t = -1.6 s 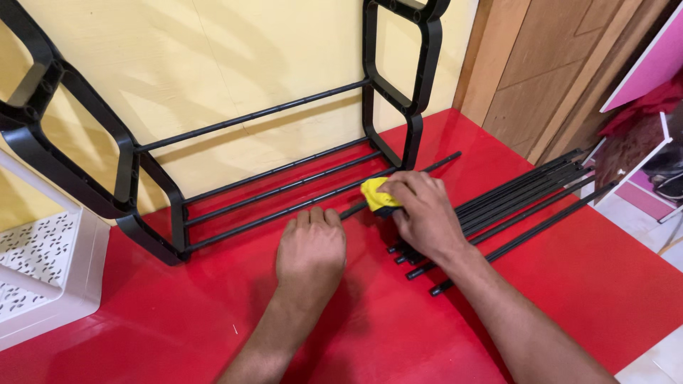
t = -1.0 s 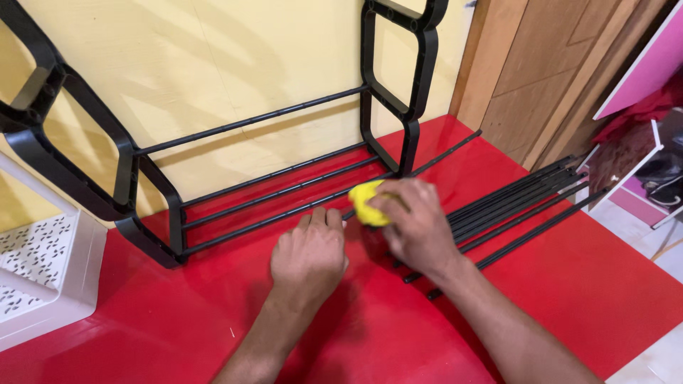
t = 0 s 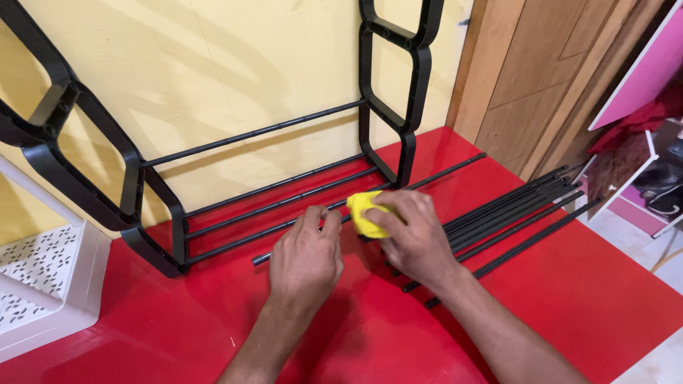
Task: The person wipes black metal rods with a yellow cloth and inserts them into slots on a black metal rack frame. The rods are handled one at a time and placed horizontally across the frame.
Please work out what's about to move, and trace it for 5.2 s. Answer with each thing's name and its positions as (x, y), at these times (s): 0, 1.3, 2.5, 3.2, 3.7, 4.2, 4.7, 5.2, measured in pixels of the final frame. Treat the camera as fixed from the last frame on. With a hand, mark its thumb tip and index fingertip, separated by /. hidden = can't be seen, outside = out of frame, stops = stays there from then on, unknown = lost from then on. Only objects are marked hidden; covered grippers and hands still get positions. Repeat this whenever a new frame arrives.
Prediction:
yellow cloth with black trim: (369, 214) (401, 188) (381, 202) (453, 165) (452, 165) (439, 168) (434, 170) (393, 193)
black metal rod: (371, 208) (342, 217) (310, 231) (314, 227) (312, 227) (304, 231) (306, 228) (316, 231)
left hand: (336, 232)/(335, 216) (339, 229)/(334, 208) (334, 227)/(322, 218) (333, 222)/(317, 223) (325, 224)/(314, 229) (323, 223)/(311, 229) (341, 220)/(330, 213) (343, 224)/(337, 212)
right hand: (383, 230)/(371, 214) (414, 202)/(403, 182) (393, 221)/(383, 202) (454, 176)/(461, 151) (457, 183)/(461, 153) (446, 187)/(446, 159) (442, 190)/(442, 161) (408, 212)/(397, 188)

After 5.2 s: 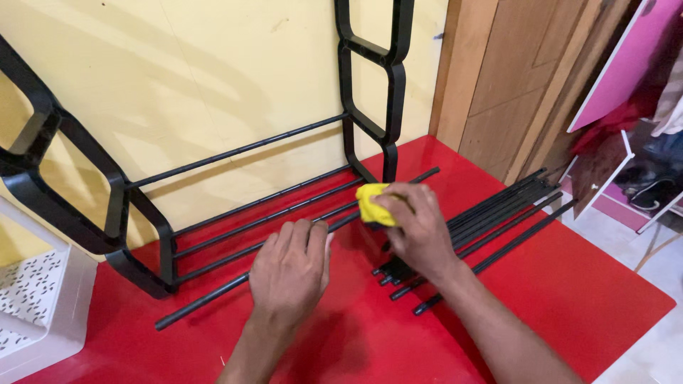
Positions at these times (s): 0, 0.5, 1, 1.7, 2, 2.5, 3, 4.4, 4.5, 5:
yellow cloth with black trim: (377, 205) (368, 217) (407, 197) (400, 200) (379, 200) (379, 200) (384, 202) (346, 238) (353, 233) (364, 281)
black metal rod: (302, 245) (305, 250) (343, 207) (345, 201) (349, 199) (362, 200) (370, 211) (375, 204) (374, 201) (323, 209)
left hand: (328, 238)/(322, 226) (333, 241)/(322, 232) (280, 219)/(274, 209) (259, 202)/(255, 195) (261, 201)/(257, 197) (296, 219)/(292, 203) (320, 249)/(323, 232) (328, 248)/(322, 213) (316, 244)/(314, 213) (257, 223)/(264, 206)
right hand: (392, 223)/(380, 200) (384, 229)/(364, 202) (413, 211)/(407, 182) (404, 215)/(396, 183) (391, 221)/(382, 184) (394, 220)/(382, 184) (399, 217)/(384, 186) (359, 257)/(342, 224) (368, 250)/(348, 221) (390, 218)/(388, 184)

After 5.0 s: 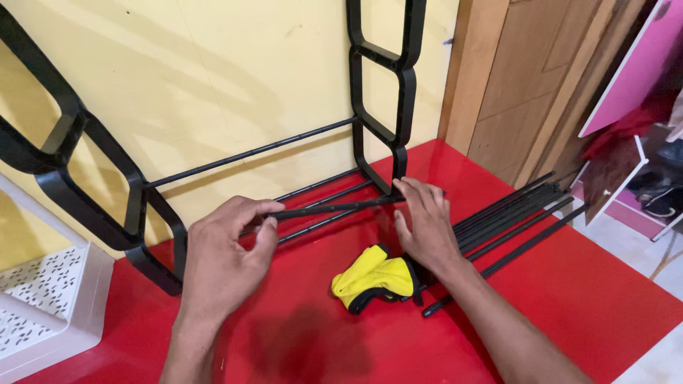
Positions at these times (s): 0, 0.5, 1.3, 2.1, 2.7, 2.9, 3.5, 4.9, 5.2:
black metal rod: (333, 208) (362, 204) (248, 200) (242, 182) (238, 186) (235, 185) (237, 187) (256, 155) (255, 152)
left hand: (270, 220)/(277, 204) (266, 215)/(261, 191) (290, 197)/(294, 181) (313, 154)/(315, 145) (317, 153)/(317, 141) (314, 153)/(317, 140) (322, 149)/(321, 146) (153, 231)/(113, 212) (141, 235)/(115, 213)
right hand: (399, 217)/(397, 184) (408, 207)/(396, 194) (360, 193)/(349, 177) (379, 150)/(386, 125) (380, 152)/(381, 124) (381, 152)/(380, 124) (381, 152)/(380, 124) (263, 167)/(245, 152) (150, 195)/(112, 177)

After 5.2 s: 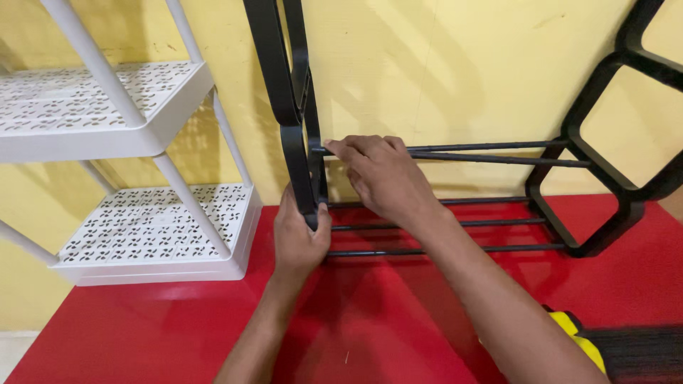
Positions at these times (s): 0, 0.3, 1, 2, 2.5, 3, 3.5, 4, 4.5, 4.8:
yellow cloth with black trim: (576, 339) (576, 339) (576, 339) (576, 339) (576, 339) (576, 339) (576, 339) (647, 296) outside outside
black metal rod: (454, 157) (454, 162) (464, 164) (463, 166) (458, 169) (447, 171) stops
left hand: (321, 205)/(308, 176) (321, 203)/(308, 174) (324, 199)/(309, 168) (325, 202)/(308, 170) (324, 204)/(310, 173) (321, 206)/(303, 171) (394, 237)/(370, 219) (529, 319)/(544, 293) (581, 352)/(583, 341) (571, 356)/(572, 341)
right hand: (349, 171)/(328, 143) (345, 173)/(317, 153) (345, 178)/(330, 161) (351, 183)/(331, 167) (361, 186)/(332, 167) (420, 212)/(403, 187) (558, 369)/(542, 299) (656, 296)/(641, 276) outside outside

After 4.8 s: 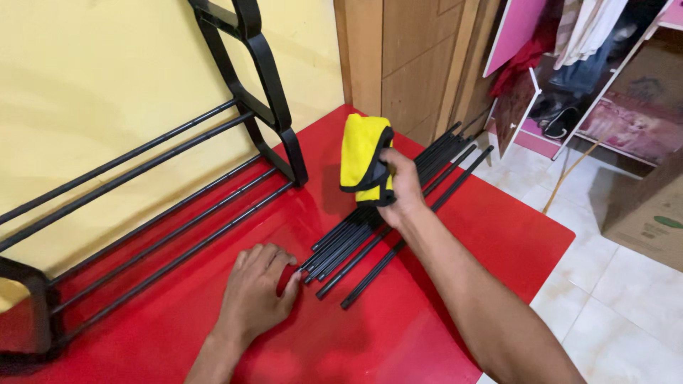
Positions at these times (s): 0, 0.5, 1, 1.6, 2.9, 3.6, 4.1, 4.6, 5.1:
yellow cloth with black trim: (367, 159) (348, 174) (326, 188) (200, 264) (209, 270) (225, 261) (224, 269) (227, 258) (228, 253)
black metal rod: (386, 199) (371, 202) (315, 190) (271, 201) (269, 207) (278, 207) (276, 212) (268, 215) (268, 215)
left hand: (295, 274)/(291, 262) (286, 267)/(280, 256) (210, 264)/(208, 258) (202, 278)/(179, 263) (204, 280)/(178, 267) (207, 284)/(192, 277) (209, 289)/(198, 281) (207, 288)/(198, 284) (202, 288)/(195, 282)
right hand: (382, 150)/(363, 146) (361, 165)/(347, 158) (339, 185)/(325, 156) (228, 274)/(194, 264) (239, 278)/(212, 268) (255, 264)/(222, 252) (257, 271)/(217, 260) (251, 262)/(231, 252) (251, 259)/(229, 245)

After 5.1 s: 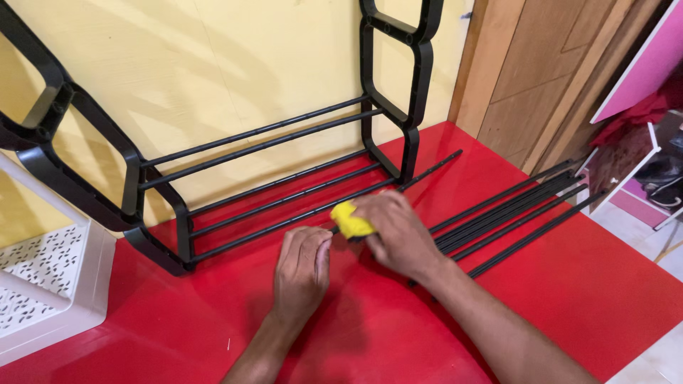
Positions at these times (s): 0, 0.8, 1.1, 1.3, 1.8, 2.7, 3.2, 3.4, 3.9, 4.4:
yellow cloth with black trim: (352, 220) (343, 226) (375, 199) (345, 224) (351, 215) (358, 212) (364, 201) (378, 193) (384, 193) (394, 186)
black metal rod: (386, 198) (388, 198) (382, 202) (381, 201) (380, 199) (380, 193) (378, 190) (378, 196) (369, 206) (358, 215)
right hand: (367, 231)/(358, 213) (359, 241)/(349, 220) (386, 211)/(375, 185) (361, 238)/(350, 218) (366, 231)/(354, 208) (371, 221)/(353, 203) (370, 218)/(360, 197) (385, 208)/(375, 189) (395, 208)/(385, 189) (406, 203)/(395, 177)

